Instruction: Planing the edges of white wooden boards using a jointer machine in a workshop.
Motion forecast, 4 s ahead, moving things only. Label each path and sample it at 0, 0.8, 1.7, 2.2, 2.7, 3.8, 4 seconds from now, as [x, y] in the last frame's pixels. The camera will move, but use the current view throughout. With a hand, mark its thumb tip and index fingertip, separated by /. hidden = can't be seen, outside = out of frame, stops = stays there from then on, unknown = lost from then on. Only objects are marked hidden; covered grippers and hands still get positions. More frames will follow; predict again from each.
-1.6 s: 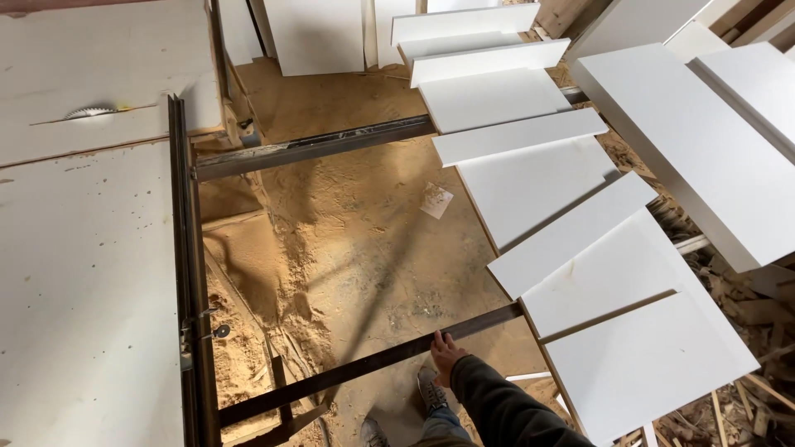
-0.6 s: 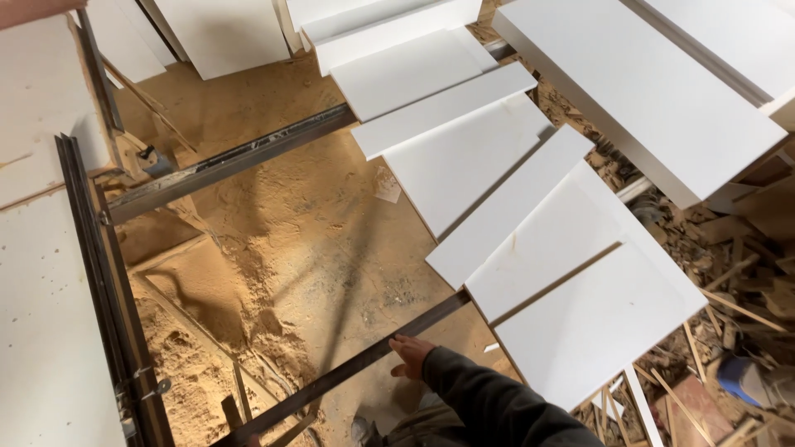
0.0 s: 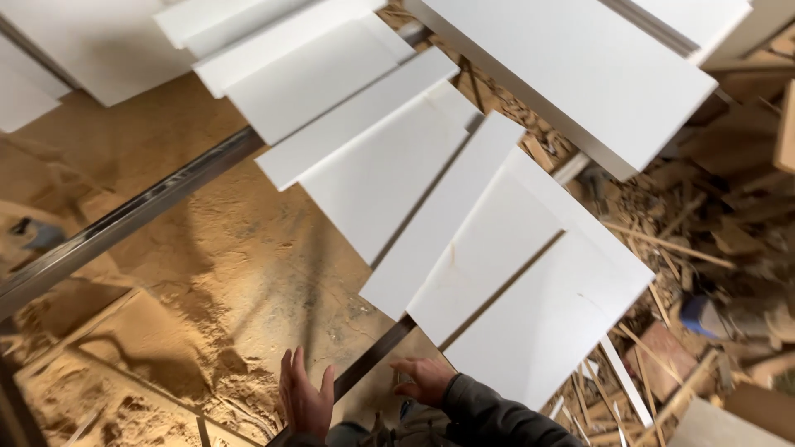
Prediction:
narrow white board: [288, 42] [288, 42] [288, 42] [288, 42] [291, 2] [309, 51] [318, 57]
left hand: [332, 366]/[296, 346] [338, 262]/[316, 241] [382, 284]/[381, 292] [311, 218]/[306, 224] [273, 52]/[259, 34] [295, 70]/[289, 62] [301, 80]/[296, 70]
right hand: [398, 392]/[391, 364] [465, 314]/[506, 305] [495, 321]/[538, 324] [412, 239]/[432, 216] [349, 179]/[355, 166] [359, 206]/[368, 195] [360, 208]/[369, 198]

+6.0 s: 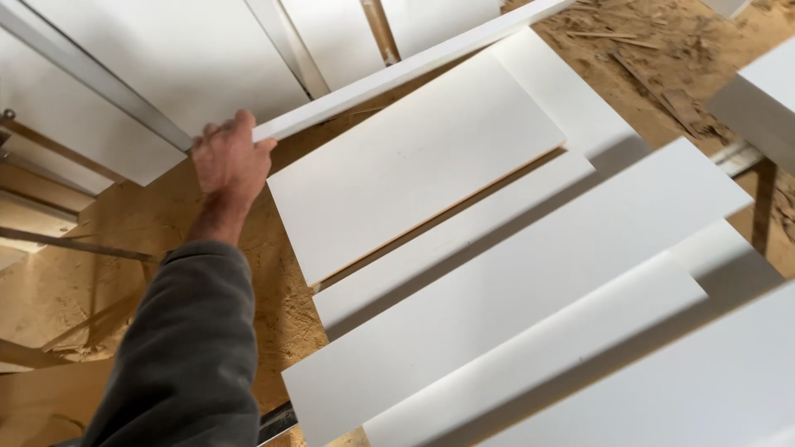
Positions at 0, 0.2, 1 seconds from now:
narrow white board: [404, 72] [363, 94] outside
left hand: [274, 142]/[249, 130] [225, 167]/[193, 168] outside

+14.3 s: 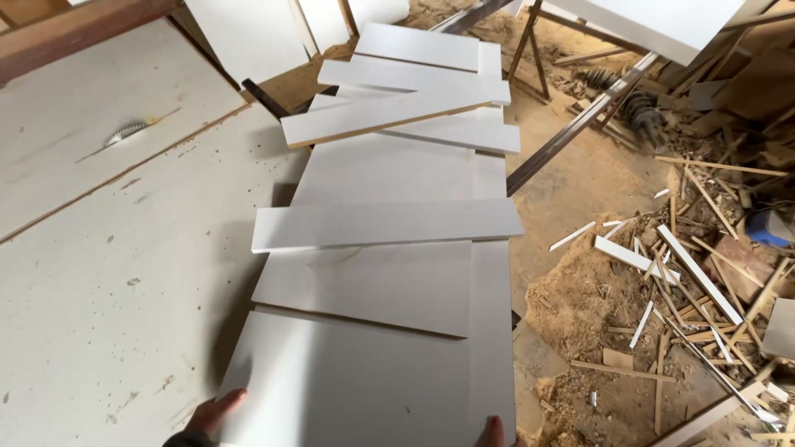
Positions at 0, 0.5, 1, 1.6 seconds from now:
narrow white board: [395, 109] [387, 112] [343, 135] [323, 179]
narrow white board: [397, 77] [376, 79] [281, 125] hidden
narrow white board: [441, 132] [434, 135] [394, 159] [398, 196]
narrow white board: [388, 225] [401, 220] [379, 229] [372, 254]
wide white board: [419, 47] [389, 57] hidden hidden
wide white board: [379, 93] [351, 96] hidden hidden
wide white board: [388, 173] [384, 172] [354, 184] [361, 217]
wide white board: [354, 385] [367, 382] [372, 385] [355, 392]
long white panel: [489, 178] [482, 176] [434, 196] [450, 232]
left hand: [242, 385]/[243, 389] [259, 388]/[269, 385] [243, 395]/[259, 388] [252, 394]/[249, 383]

